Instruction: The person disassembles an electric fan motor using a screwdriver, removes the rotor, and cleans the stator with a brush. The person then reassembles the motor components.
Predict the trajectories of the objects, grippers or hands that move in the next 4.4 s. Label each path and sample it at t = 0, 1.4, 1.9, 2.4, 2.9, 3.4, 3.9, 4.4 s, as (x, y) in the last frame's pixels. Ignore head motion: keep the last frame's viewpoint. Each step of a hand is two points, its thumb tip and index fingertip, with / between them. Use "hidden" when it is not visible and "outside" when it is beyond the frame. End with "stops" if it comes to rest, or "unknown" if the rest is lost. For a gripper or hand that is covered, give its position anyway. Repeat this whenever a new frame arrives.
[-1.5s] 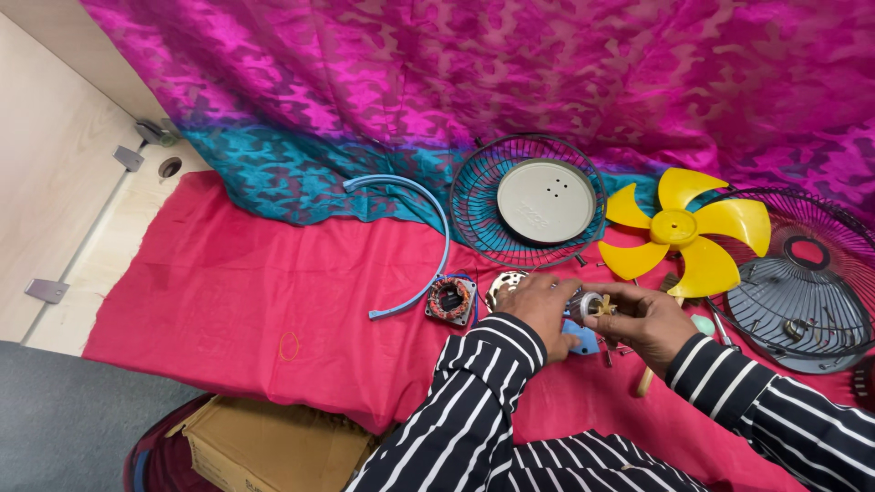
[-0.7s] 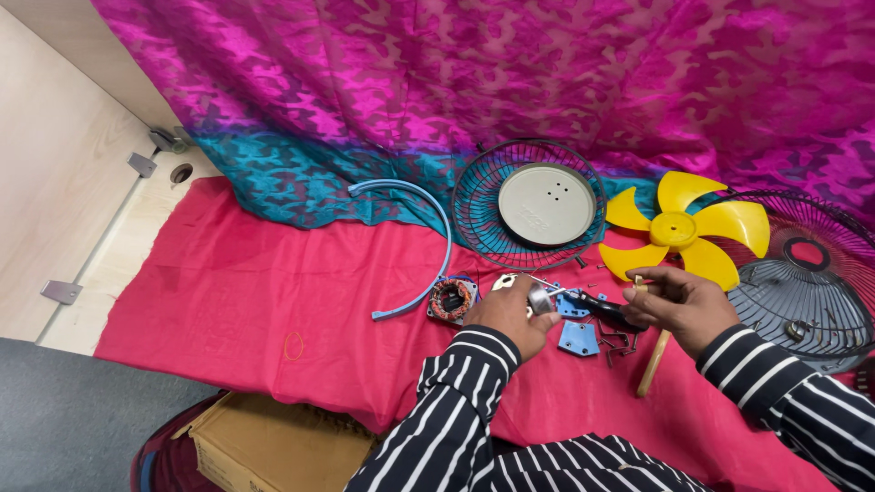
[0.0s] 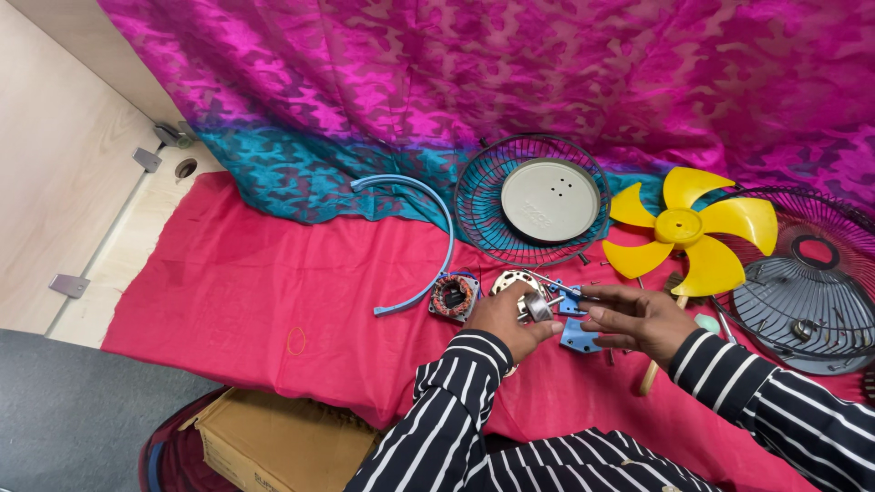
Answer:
silver motor rotor with shaft: (537, 307) (585, 319) (582, 315) (604, 305) (616, 306) stops
left hand: (558, 328)/(534, 298) (610, 341)/(580, 313) (605, 341)/(577, 306) (626, 332)/(597, 289) (626, 338)/(598, 288) (599, 304)/(586, 300) (601, 306)/(589, 301) (602, 311)/(590, 309)
right hand: (599, 311)/(586, 293) (607, 310)/(606, 336) (607, 310)/(606, 334) (628, 286)/(617, 312) (625, 293)/(609, 309) (640, 286)/(616, 298) (648, 298)/(627, 301) (631, 316)/(613, 286)

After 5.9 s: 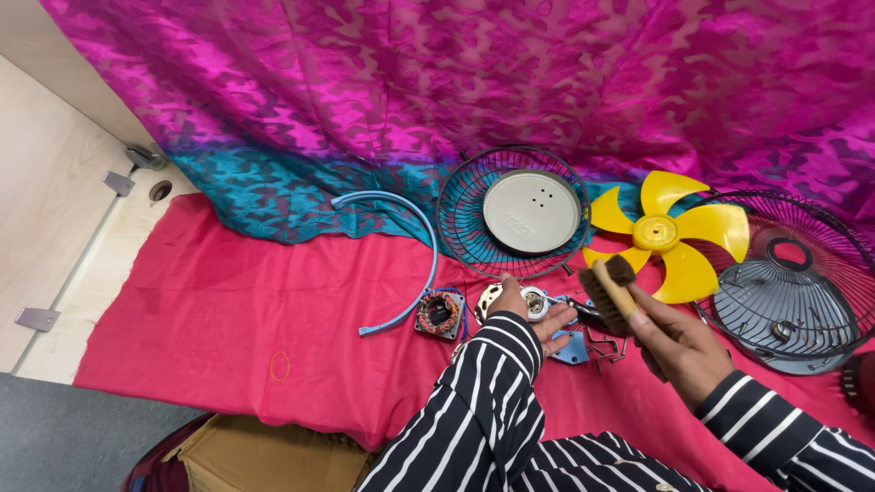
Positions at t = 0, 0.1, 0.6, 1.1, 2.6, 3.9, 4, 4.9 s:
silver motor rotor with shaft: (533, 303) (537, 302) (541, 268) (542, 269) (546, 266) (553, 280) stops
wooden-handled brush: (628, 306) (612, 314) (593, 300) (592, 303) (586, 307) (607, 286) stops
left hand: (519, 267)/(551, 278) (521, 265)/(553, 275) (513, 248)/(541, 249) (514, 250)/(543, 250) (510, 243)/(557, 250) (541, 248)/(573, 259) (538, 243)/(570, 260) (529, 249)/(569, 280)
right hand: (638, 318)/(628, 290) (613, 328)/(613, 288) (587, 306)/(590, 274) (591, 302)/(588, 276) (586, 330)/(577, 257) (606, 298)/(600, 260) stops

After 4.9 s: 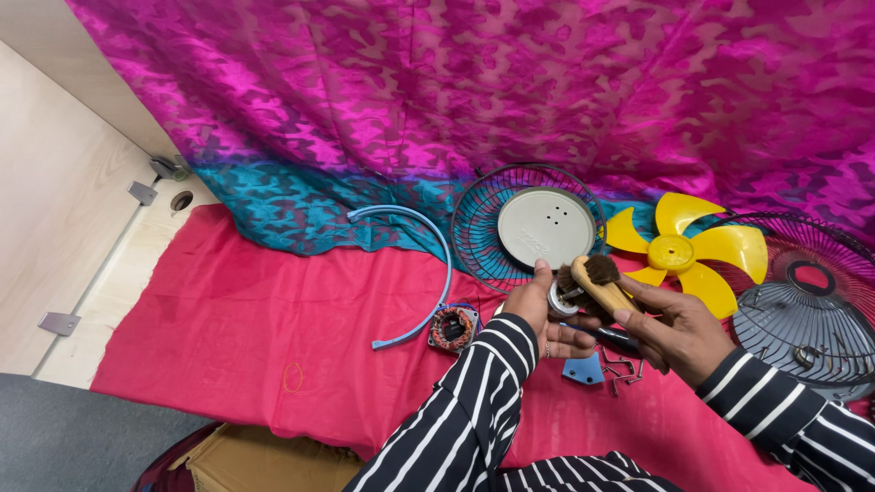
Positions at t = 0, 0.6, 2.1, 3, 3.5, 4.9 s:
silver motor rotor with shaft: (562, 298) (562, 288) (547, 311) (576, 309) (554, 308) (536, 311)
wooden-handled brush: (618, 303) (625, 299) (601, 312) (616, 293) (597, 300) (579, 310)
left hand: (540, 264)/(579, 295) (540, 264)/(578, 292) (528, 276)/(563, 301) (554, 272)/(577, 313) (530, 268)/(571, 290) (522, 283)/(545, 292)
right hand: (621, 314)/(610, 277) (630, 310)/(620, 275) (598, 329)/(591, 286) (619, 311)/(607, 271) (601, 316)/(588, 277) (578, 328)/(579, 288)

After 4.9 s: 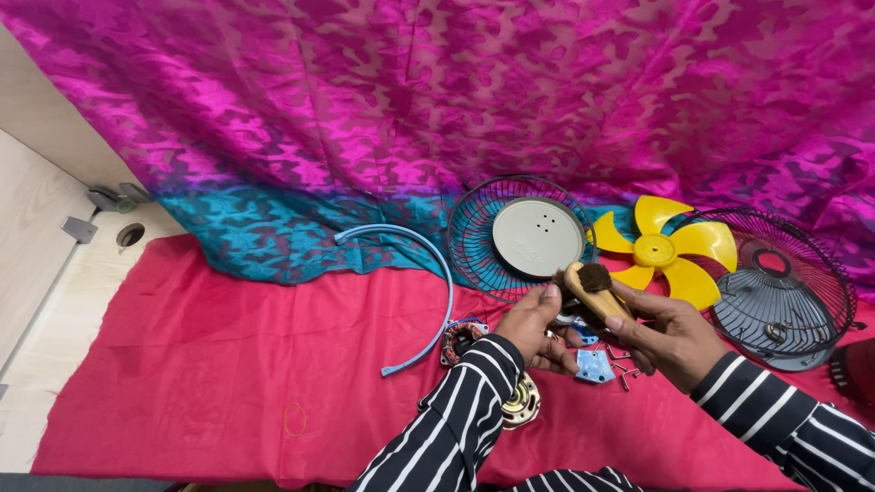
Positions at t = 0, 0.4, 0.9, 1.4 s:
silver motor rotor with shaft: (565, 313) (558, 312) (573, 308) (573, 295)
wooden-handled brush: (608, 307) (609, 309) (614, 296) (626, 285)
right hand: (615, 325)/(601, 286) (617, 325)/(602, 288) (624, 314)/(605, 276) (638, 298)/(617, 262)

